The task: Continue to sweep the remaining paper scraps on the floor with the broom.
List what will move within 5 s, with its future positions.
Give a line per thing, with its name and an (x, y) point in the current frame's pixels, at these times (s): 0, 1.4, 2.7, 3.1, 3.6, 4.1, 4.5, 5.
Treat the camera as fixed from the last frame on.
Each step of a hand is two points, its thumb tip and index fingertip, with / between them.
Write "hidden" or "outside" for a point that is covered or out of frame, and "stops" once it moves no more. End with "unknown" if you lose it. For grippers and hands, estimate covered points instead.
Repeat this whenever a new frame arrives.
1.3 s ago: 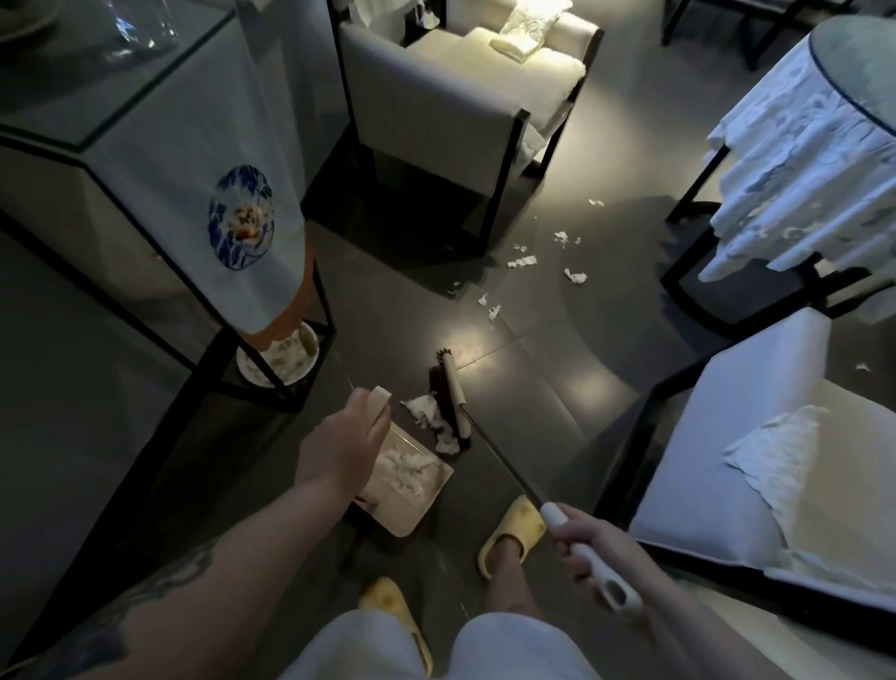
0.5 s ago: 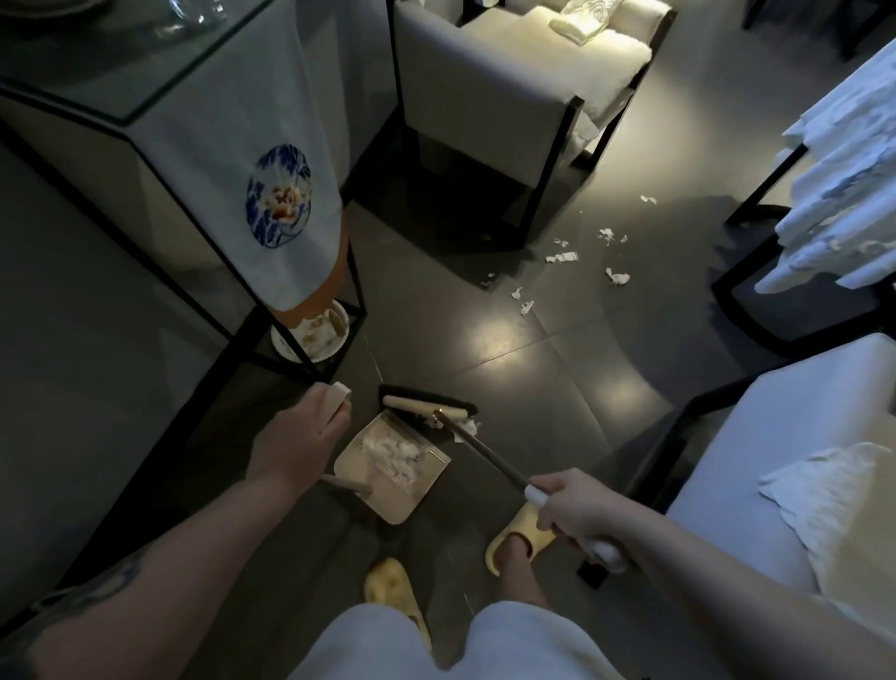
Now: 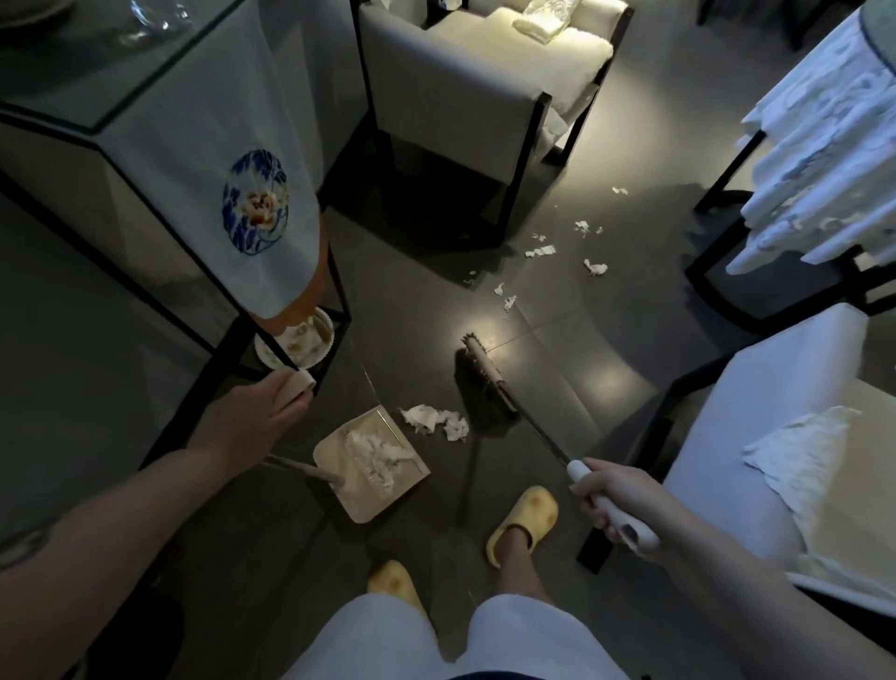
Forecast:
broom with white grip: (543, 435) (446, 480) hidden hidden hidden (594, 127) (567, 86) (529, 167)
beige long-handled dustpan: (368, 467) (339, 488) (526, 225) (493, 198) (481, 167) (470, 142) (469, 123) (469, 128)
left hand: (308, 395)/(298, 390) (322, 406)/(315, 417) (457, 196)/(456, 200) (423, 171)/(426, 183) unknown
right hand: (575, 489)/(566, 465) (508, 523)/(492, 493) unknown

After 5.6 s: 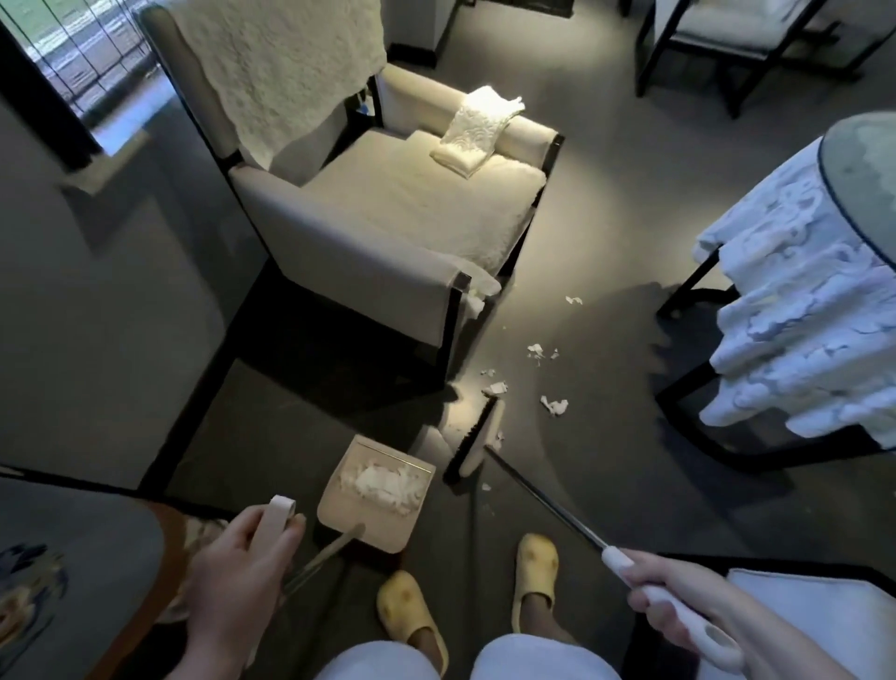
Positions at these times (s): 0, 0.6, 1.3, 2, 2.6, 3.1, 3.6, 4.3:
broom with white grip: (553, 506) (555, 513) (588, 532) (663, 425) (685, 401) (673, 369) (703, 344) (652, 316)
beige long-handled dustpan: (372, 498) (387, 480) (411, 512) (539, 466) (574, 428) (620, 387) (611, 361) (570, 319)
small white paper scraps: (521, 391) (521, 391) (521, 391) (531, 394) (546, 399) stops
left hand: (302, 516)/(302, 523) (320, 493)/(319, 506) (343, 509)/(339, 515) (449, 496)/(458, 506) (510, 458)/(516, 467) (540, 403)/(552, 413) (538, 361)/(541, 370) (528, 312)/(528, 314)
right hand: (624, 572)/(608, 553) (615, 584)/(606, 575) (696, 609)/(662, 569) (745, 463)/(703, 435) (738, 418)/(746, 423) (717, 388)/(730, 397) (765, 367)/(749, 368) (698, 335)/(702, 341)

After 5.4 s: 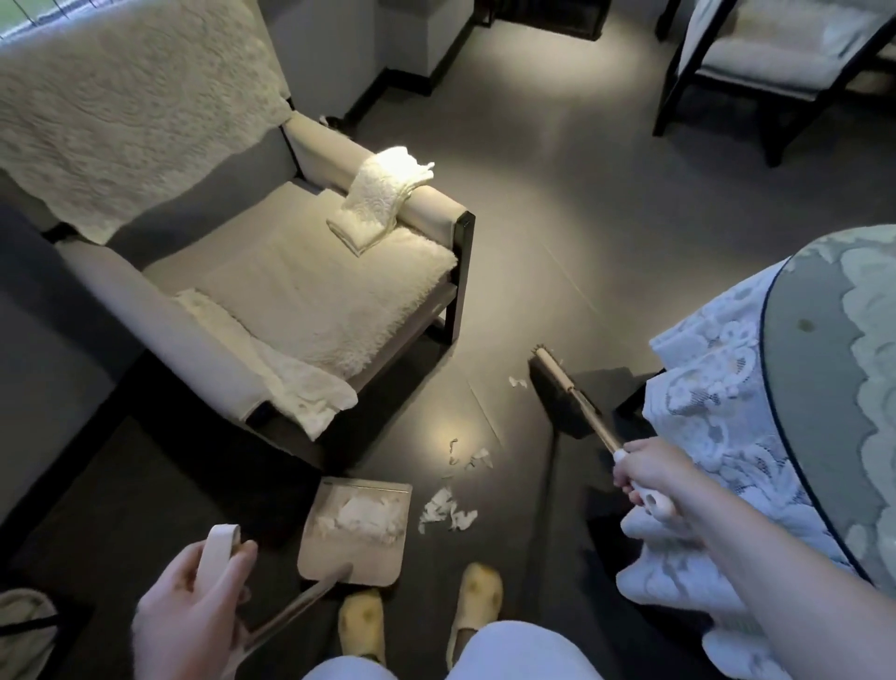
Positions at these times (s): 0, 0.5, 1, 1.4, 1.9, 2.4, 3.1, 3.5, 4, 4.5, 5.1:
broom with white grip: (594, 422) (565, 439) (520, 399) (563, 423) (634, 356) (579, 441) (486, 490) (445, 628) (459, 636) outside outside
beige long-handled dustpan: (354, 536) (418, 501) (405, 483) (407, 474) (440, 448) (417, 484) (297, 606) outside outside outside outside
small white paper scraps: (448, 508) (448, 508) (448, 508) (448, 508) (448, 508) (448, 508) (448, 508) (424, 535) (306, 641) outside outside
left hand: (262, 541)/(252, 549) (298, 539)/(299, 552) (310, 544)/(312, 550) (318, 515)/(316, 520) (316, 493)/(321, 501) (306, 528)/(307, 542) (162, 656)/(152, 679) outside (151, 656)/(154, 627) (184, 577)/(180, 570) (143, 651)/(145, 634)
right hand: (625, 488)/(617, 472) (634, 502)/(605, 472) (557, 435)/(539, 419) (635, 490)/(606, 458) (656, 403)/(656, 396) (624, 504)/(601, 488) (528, 563)/(509, 530) outside/(501, 674) outside outside outside

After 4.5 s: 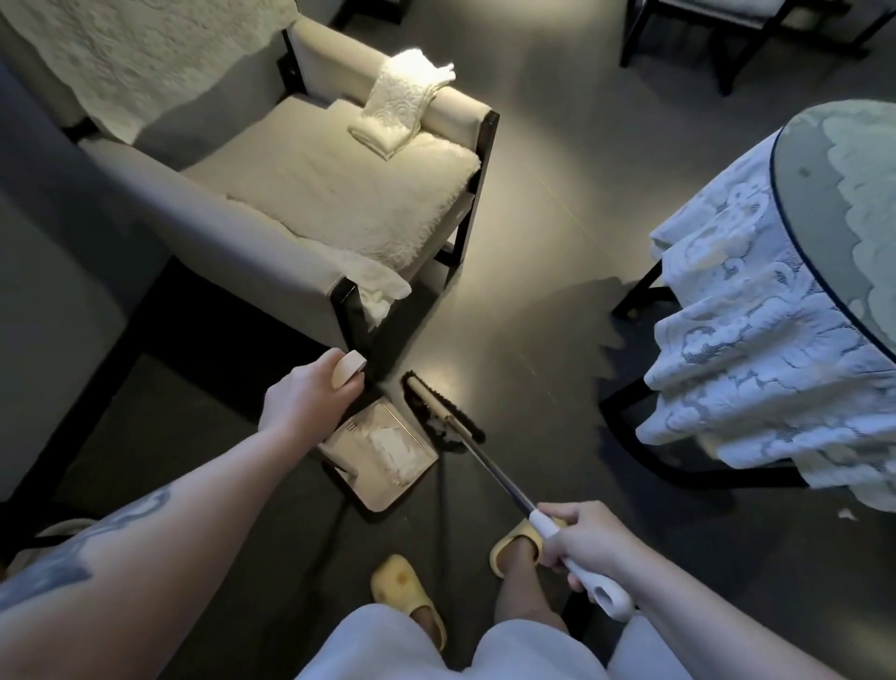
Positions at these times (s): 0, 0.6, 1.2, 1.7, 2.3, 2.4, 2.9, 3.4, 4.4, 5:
broom with white grip: (497, 475) (508, 457) (478, 407) (444, 492) (492, 377) (487, 362) (476, 471) (480, 464) (511, 460) (453, 521)
beige long-handled dustpan: (378, 457) (365, 477) (298, 528) (295, 520) (316, 496) (317, 494) (320, 490) (318, 500) (322, 519) (303, 534)
small white paper scraps: (445, 428) (383, 464) (316, 509) (313, 505) (335, 481) (334, 480) (337, 476) (334, 486) (333, 506) (316, 515)
left hand: (360, 370)/(349, 372) (350, 417)/(342, 411) (240, 469)/(232, 462) (241, 449)/(235, 450) (273, 420)/(265, 420) (275, 420)/(266, 420) (273, 416)/(265, 417) (276, 426)/(268, 427) (269, 487)/(260, 491) (236, 464)/(232, 485)
right hand: (551, 558)/(537, 507) (621, 549)/(570, 483) (544, 460)/(520, 422) (538, 561)/(493, 515) (565, 430)/(538, 394) (541, 411)/(522, 383) (554, 552)/(516, 503) (591, 539)/(542, 483) (592, 551)/(561, 524) (536, 590)/(507, 558)

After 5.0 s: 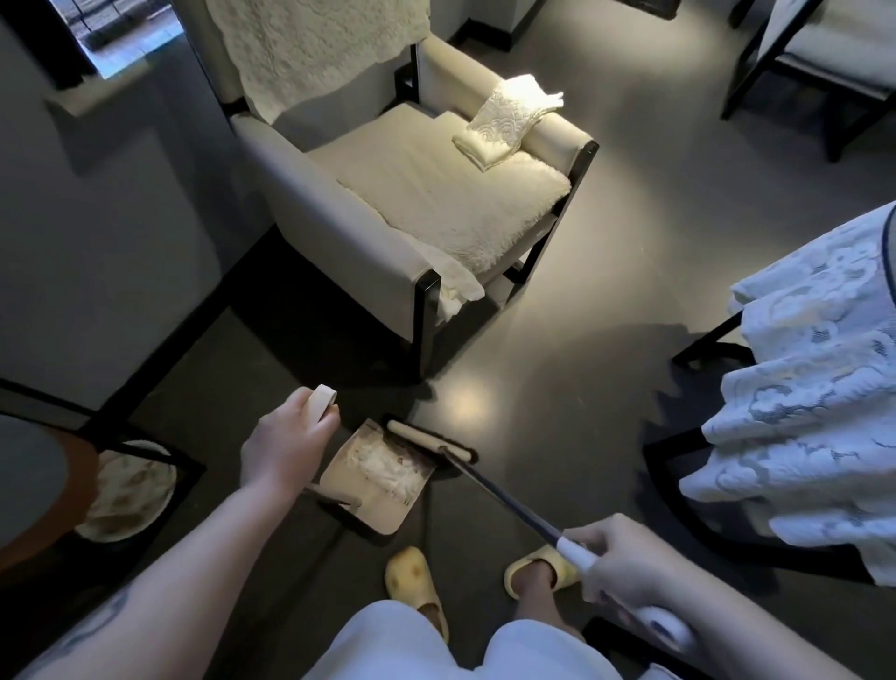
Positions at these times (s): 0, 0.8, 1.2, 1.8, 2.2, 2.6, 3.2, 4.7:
broom with white grip: (510, 502) (594, 472) (651, 466) (821, 333) (860, 271) (839, 159) (824, 112) outside
beige long-handled dustpan: (374, 480) (387, 481) (502, 428) (713, 296) (763, 233) (730, 150) (771, 52) outside
small white paper scraps: (386, 467) (397, 470) (514, 414) (725, 284) (775, 221) (738, 142) (779, 44) outside
left hand: (330, 404)/(323, 421) (360, 452)/(354, 449) (455, 400)/(460, 400) (664, 246)/(660, 243) (704, 206)/(720, 194) (698, 127)/(698, 120) (730, 26)/(729, 28) outside
right hand: (585, 582)/(556, 550) (682, 584)/(653, 540) (690, 548)/(671, 553) (843, 403)/(830, 396) (869, 345)/(882, 343) (869, 188)/(840, 215) (829, 142)/(828, 141) outside

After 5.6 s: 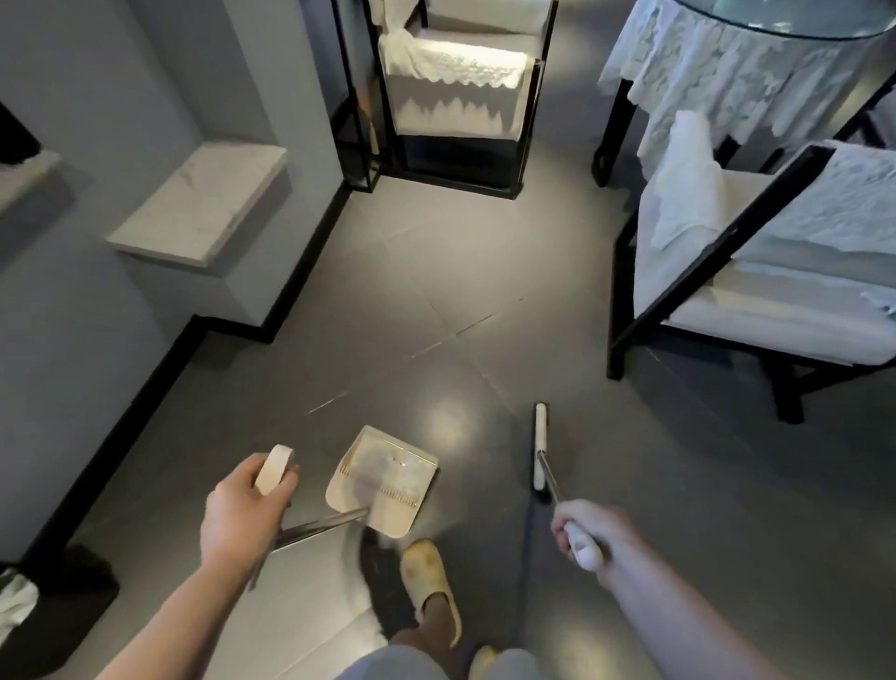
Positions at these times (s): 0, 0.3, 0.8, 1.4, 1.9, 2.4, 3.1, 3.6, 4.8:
broom with white grip: (552, 482) (480, 410) (489, 370) (472, 374) (498, 382) (459, 361) (466, 321) (412, 473) hidden
beige long-handled dustpan: (381, 484) (356, 439) (355, 407) (365, 385) (377, 379) (378, 387) (428, 385) (414, 579) hidden
small white paper scraps: (392, 467) (366, 426) (364, 395) (372, 374) (385, 369) (387, 378) (421, 369) (395, 567) hidden
left hand: (293, 470)/(291, 475) (297, 415)/(294, 419) (300, 364)/(298, 370) (325, 336)/(323, 341) (351, 333)/(349, 335) (363, 366)/(356, 372) (351, 422)/(368, 436) outside unknown
right hand: (558, 539)/(560, 540) (506, 454)/(504, 448) (512, 425)/(505, 418) (556, 437)/(527, 407) (519, 442)/(516, 443) (518, 432)/(499, 419) (549, 341)/(523, 341) (514, 430)/(490, 446) unknown

